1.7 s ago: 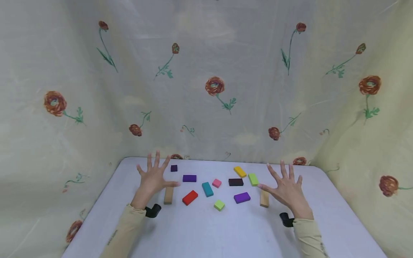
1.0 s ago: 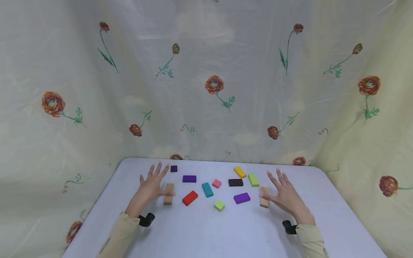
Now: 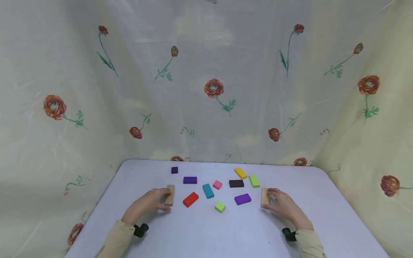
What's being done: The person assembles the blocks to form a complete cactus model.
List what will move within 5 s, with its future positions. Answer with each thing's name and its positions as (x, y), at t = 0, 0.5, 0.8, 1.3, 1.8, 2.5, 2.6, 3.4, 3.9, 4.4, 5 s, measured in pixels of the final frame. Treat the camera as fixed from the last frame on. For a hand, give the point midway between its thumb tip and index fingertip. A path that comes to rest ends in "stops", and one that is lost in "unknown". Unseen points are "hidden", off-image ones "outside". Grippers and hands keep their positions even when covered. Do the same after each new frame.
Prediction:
long plain wooden block: (170, 195) (170, 195) (170, 195) (170, 204) (184, 224) (216, 236) (221, 238) (228, 241) stops
left hand: (178, 197) (177, 196) (176, 195) (176, 206) (190, 225) (221, 238) (225, 240) (234, 243) stops

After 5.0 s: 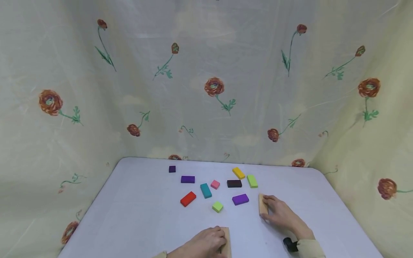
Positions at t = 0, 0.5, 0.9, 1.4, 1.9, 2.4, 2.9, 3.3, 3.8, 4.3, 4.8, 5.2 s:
long plain wooden block: (263, 205) (257, 214) (249, 218) (241, 218) (232, 212) (224, 210) (222, 210) (223, 211) (224, 214) stops
right hand: (262, 201) (258, 211) (250, 215) (241, 213) (232, 208) (226, 206) (224, 207) (224, 208) stops

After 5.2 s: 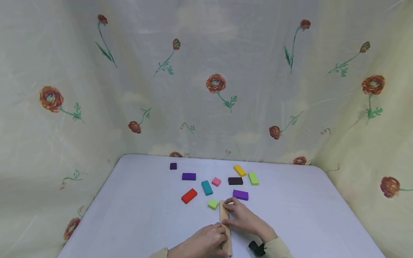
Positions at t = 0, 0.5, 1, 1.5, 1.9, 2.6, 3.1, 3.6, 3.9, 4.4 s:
small lime green square block: (213, 204) (213, 204) (213, 204) (213, 204) (213, 204) (213, 204) (212, 203) (213, 202) (215, 197) (218, 194)
left hand: (231, 243) (233, 241) (233, 233) stops
right hand: (225, 208) (226, 207) (228, 202) (236, 192) (234, 192) (219, 193) (215, 197) (215, 197) (218, 194) (220, 190)

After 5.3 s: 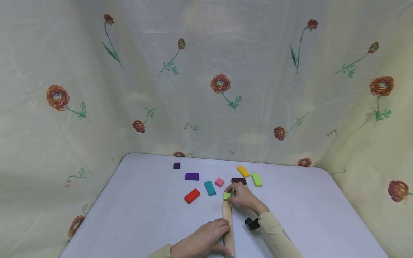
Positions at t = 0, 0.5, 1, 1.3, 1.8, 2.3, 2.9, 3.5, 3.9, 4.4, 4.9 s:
bright purple rectangular block: (245, 195) (245, 195) (245, 195) (245, 195) (245, 195) (244, 195) (245, 198) (241, 203) (239, 205) (239, 207) (239, 209)
right hand: (230, 192) (229, 193) (233, 187) (242, 184) (247, 187) (247, 191) (247, 193) (243, 198) (241, 200) (240, 202) (240, 204)

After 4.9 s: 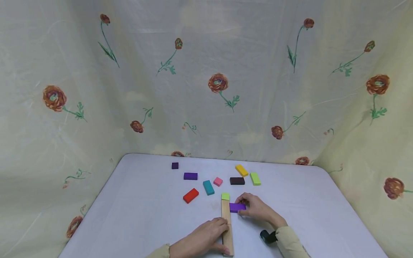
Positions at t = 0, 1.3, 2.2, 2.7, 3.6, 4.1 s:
right hand: (239, 202) (238, 202) (254, 178) (260, 171) (257, 173) (257, 176)

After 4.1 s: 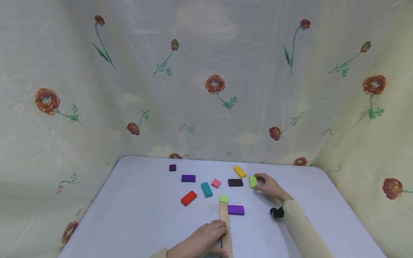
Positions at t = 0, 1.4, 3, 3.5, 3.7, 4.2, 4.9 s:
lime green rectangular block: (253, 182) (245, 195) (242, 197) stops
right hand: (255, 177) (248, 190) (245, 192) (245, 193) (244, 193) (244, 193) (247, 179)

